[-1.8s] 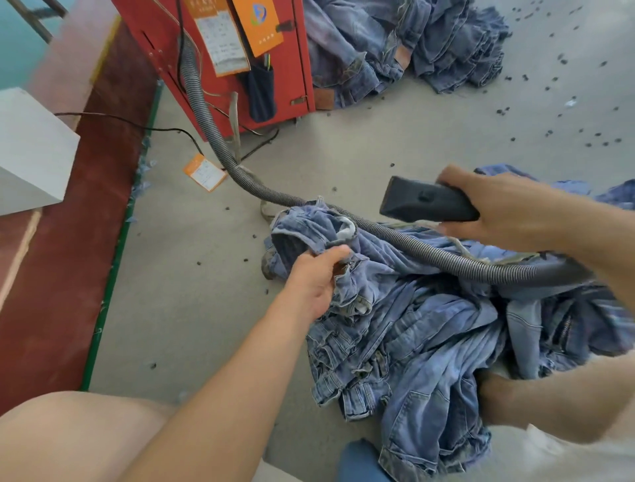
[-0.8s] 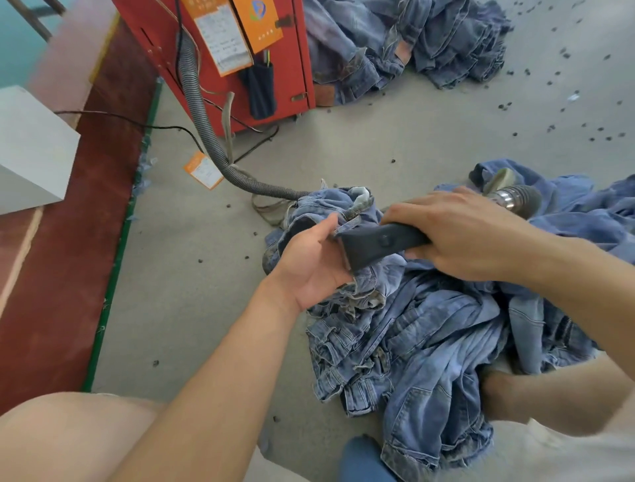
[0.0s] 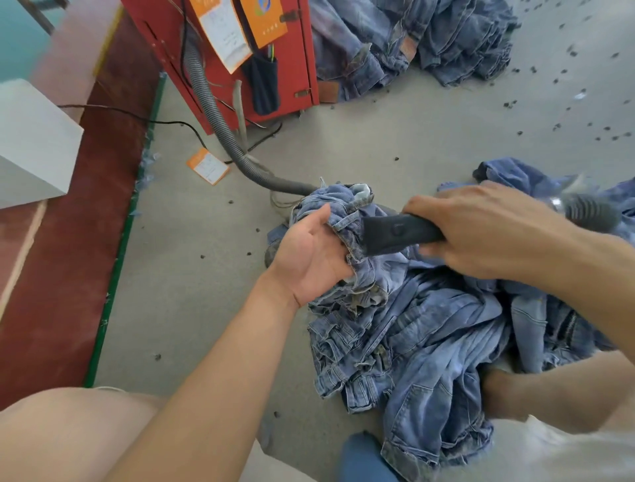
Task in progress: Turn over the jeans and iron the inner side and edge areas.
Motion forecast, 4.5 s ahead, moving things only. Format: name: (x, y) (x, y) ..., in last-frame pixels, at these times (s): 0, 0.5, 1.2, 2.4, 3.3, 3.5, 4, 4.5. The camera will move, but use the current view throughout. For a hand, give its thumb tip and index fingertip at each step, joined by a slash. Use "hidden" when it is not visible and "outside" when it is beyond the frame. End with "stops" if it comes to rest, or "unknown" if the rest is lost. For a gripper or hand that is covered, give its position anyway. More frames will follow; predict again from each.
black handheld trimmer with grey hose: (405, 232) (396, 230) (412, 221) (418, 197) (424, 200) (406, 228) (457, 177) (448, 194)
blue jeans with yellow embroidery: (369, 263) (368, 271) (372, 264) (376, 254) (376, 255) (375, 265) (380, 254) (379, 246)
left hand: (339, 211)/(374, 216) (335, 216)/(379, 211) (327, 223)/(364, 220) (355, 212)/(373, 223) (346, 210)/(371, 221) (347, 207)/(373, 218) (370, 253)/(374, 237) (364, 246)/(370, 241)
right hand: (412, 245)/(411, 223) (393, 242)/(420, 237) (406, 235)/(426, 234) (411, 209)/(432, 206) (420, 210)/(444, 209) (403, 240)/(426, 235) (449, 194)/(466, 191) (442, 212)/(456, 204)

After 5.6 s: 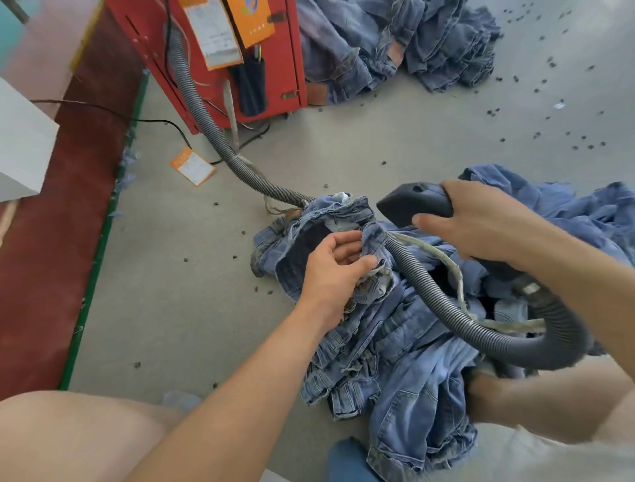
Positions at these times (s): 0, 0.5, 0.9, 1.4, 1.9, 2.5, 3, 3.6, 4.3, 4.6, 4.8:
black handheld trimmer with grey hose: (419, 203) (414, 213) (419, 201) (416, 222) (399, 229) (411, 201) (400, 267) (425, 201) (419, 220) (416, 240) (415, 245)
blue jeans with yellow embroidery: (369, 248) (364, 255) (368, 258) (377, 267) (382, 272) (361, 275) (350, 275) (350, 275) (357, 272) (353, 285) (346, 294)
left hand: (376, 261)/(361, 237) (362, 254)/(354, 235) (334, 238)/(350, 228) (330, 225)/(366, 219) (324, 221)/(365, 217) (316, 286)/(316, 283) (300, 256)/(302, 257) (294, 263)/(297, 265) (300, 225)/(264, 248) (311, 289)/(307, 278) (296, 311)/(296, 291)
right hand: (414, 214)/(434, 213) (409, 228)/(437, 224) (412, 217)/(434, 215) (411, 237)/(432, 231) (395, 244)/(417, 236) (428, 204)/(405, 180) (424, 256)/(397, 246) (439, 215)/(425, 185) (435, 219)/(415, 198) (439, 230)/(410, 218) (428, 241)/(407, 226)

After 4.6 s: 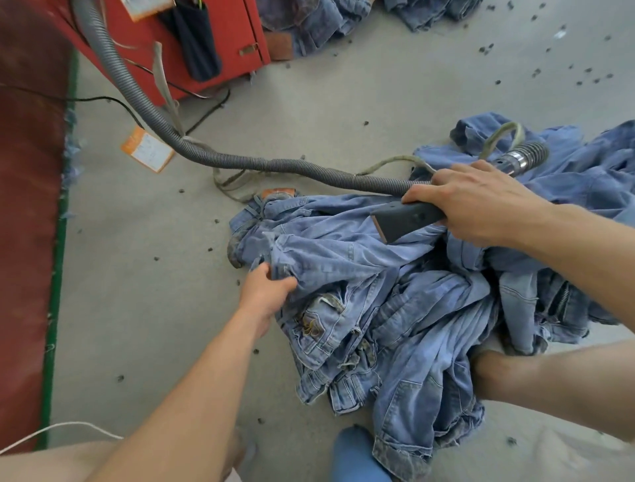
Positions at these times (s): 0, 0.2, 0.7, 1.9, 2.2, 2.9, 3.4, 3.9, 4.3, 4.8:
black handheld trimmer with grey hose: (410, 219) (408, 225) (417, 211) (421, 218) (394, 224) (409, 165) (409, 169) (407, 183) (431, 83) (410, 174)
blue jeans with yellow embroidery: (342, 273) (335, 283) (347, 270) (362, 276) (357, 284) (350, 272) (337, 266) (324, 253) (343, 197) (339, 274)
left hand: (295, 283)/(290, 271) (282, 309)/(279, 286) (374, 247)/(362, 245) (356, 223)/(366, 231) (343, 227)/(361, 236) (329, 218)/(331, 213) (280, 227)/(271, 218) (293, 275)/(291, 282) (318, 259)/(325, 255) (264, 280)/(298, 284)
right hand: (436, 205)/(401, 194) (424, 219)/(397, 203) (439, 201)/(407, 189) (438, 213)/(414, 198) (415, 220)/(392, 205) (420, 181)/(413, 151) (424, 182)/(423, 156) (423, 195)/(418, 171) (433, 124)/(447, 81) (424, 190)/(413, 158)

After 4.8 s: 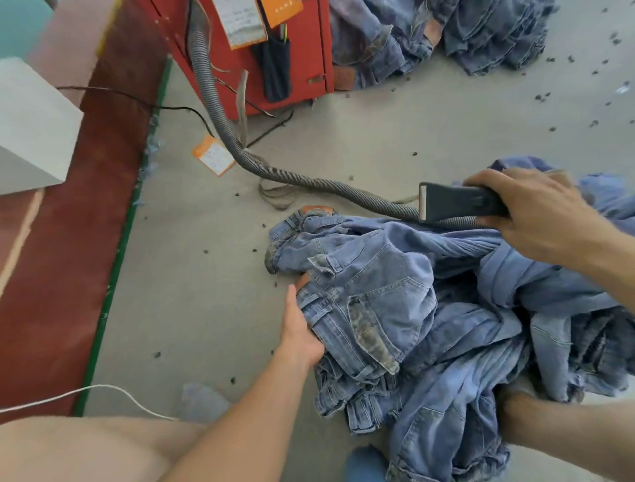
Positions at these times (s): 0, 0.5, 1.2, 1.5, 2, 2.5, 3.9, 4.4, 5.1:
black handheld trimmer with grey hose: (462, 202) (458, 174) (421, 245) (406, 197) (413, 187) (384, 223) (345, 118) (320, 155) (408, 193)
blue jeans with yellow embroidery: (377, 288) (362, 266) (364, 314) (351, 300) (339, 294) (350, 293) (368, 298) outside outside
blue jeans with brown leather patch: (313, 238) (313, 238) (313, 238) (313, 238) (313, 238) (313, 238) (313, 238) (313, 238) (343, 215)
left hand: (306, 282)/(336, 292) (321, 257)/(329, 250) (326, 311)/(327, 317) (309, 284)/(316, 285) (309, 278)/(322, 271) (319, 283)/(285, 257) (376, 294)/(358, 278) (311, 294)/(318, 293) (286, 229)/(282, 220)
right hand: (475, 218)/(467, 187) (467, 198)/(464, 165) (437, 257)/(420, 228) (407, 226)/(414, 190) (410, 216)/(419, 178) (395, 240)/(388, 216) (368, 139)/(377, 116) (345, 162)/(347, 141) (416, 203)/(419, 192)

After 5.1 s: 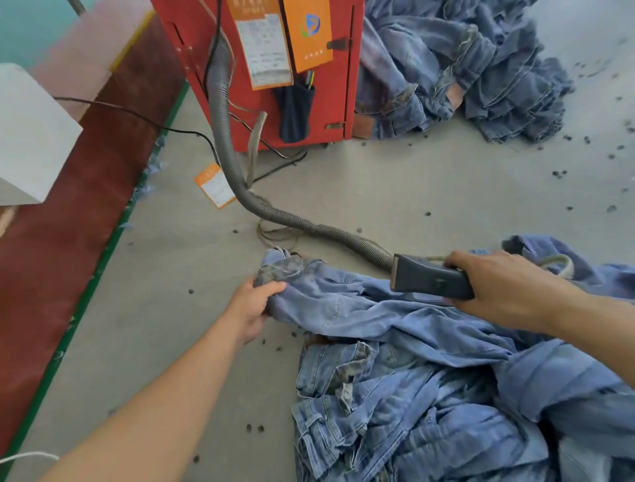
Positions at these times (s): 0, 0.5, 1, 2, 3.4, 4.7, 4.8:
black handheld trimmer with grey hose: (434, 278) (502, 298) (528, 443) (484, 371) (471, 437) (513, 394) (523, 386)
left hand: (285, 288)/(282, 275) (221, 429)/(281, 416) (225, 381)/(271, 378) (234, 337)/(295, 349) (303, 341)/(365, 348) (265, 319)/(303, 332) (266, 321)/(288, 324)
right hand: (443, 293)/(447, 280) (499, 348)/(538, 308) outside/(543, 440) (483, 406)/(500, 378) outside/(480, 431) (508, 469)/(534, 379) (535, 459)/(532, 365)

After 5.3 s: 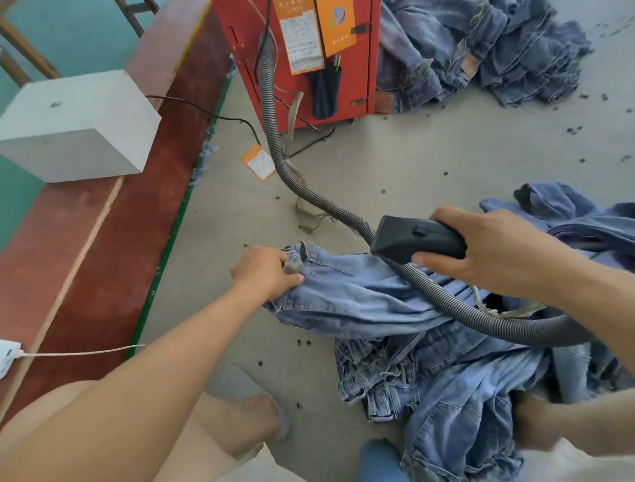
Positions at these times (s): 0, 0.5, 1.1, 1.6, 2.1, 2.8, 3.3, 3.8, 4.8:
black handheld trimmer with grey hose: (420, 240) (403, 250) (406, 236) (397, 251) (389, 246) (418, 231) (391, 232) (419, 207) (415, 226)
blue jeans with brown leather patch: (352, 295) (341, 274) (355, 271) (359, 283) (368, 295) (355, 263) (361, 282) (370, 275) (378, 271)
left hand: (308, 272)/(284, 278) (299, 224)/(313, 227) (319, 217)/(332, 214) (329, 221)/(341, 221) (351, 226)/(356, 224) (309, 202)/(321, 206) (341, 213)/(354, 217) (339, 213)/(352, 217) (345, 223)/(356, 219)
right hand: (418, 257)/(432, 241) (402, 266)/(412, 255) (400, 246)/(425, 249) (393, 267)/(415, 253) (394, 268)/(408, 245) (418, 255)/(433, 235) (389, 254)/(417, 239) (414, 221)/(442, 218) (411, 223)/(425, 241)

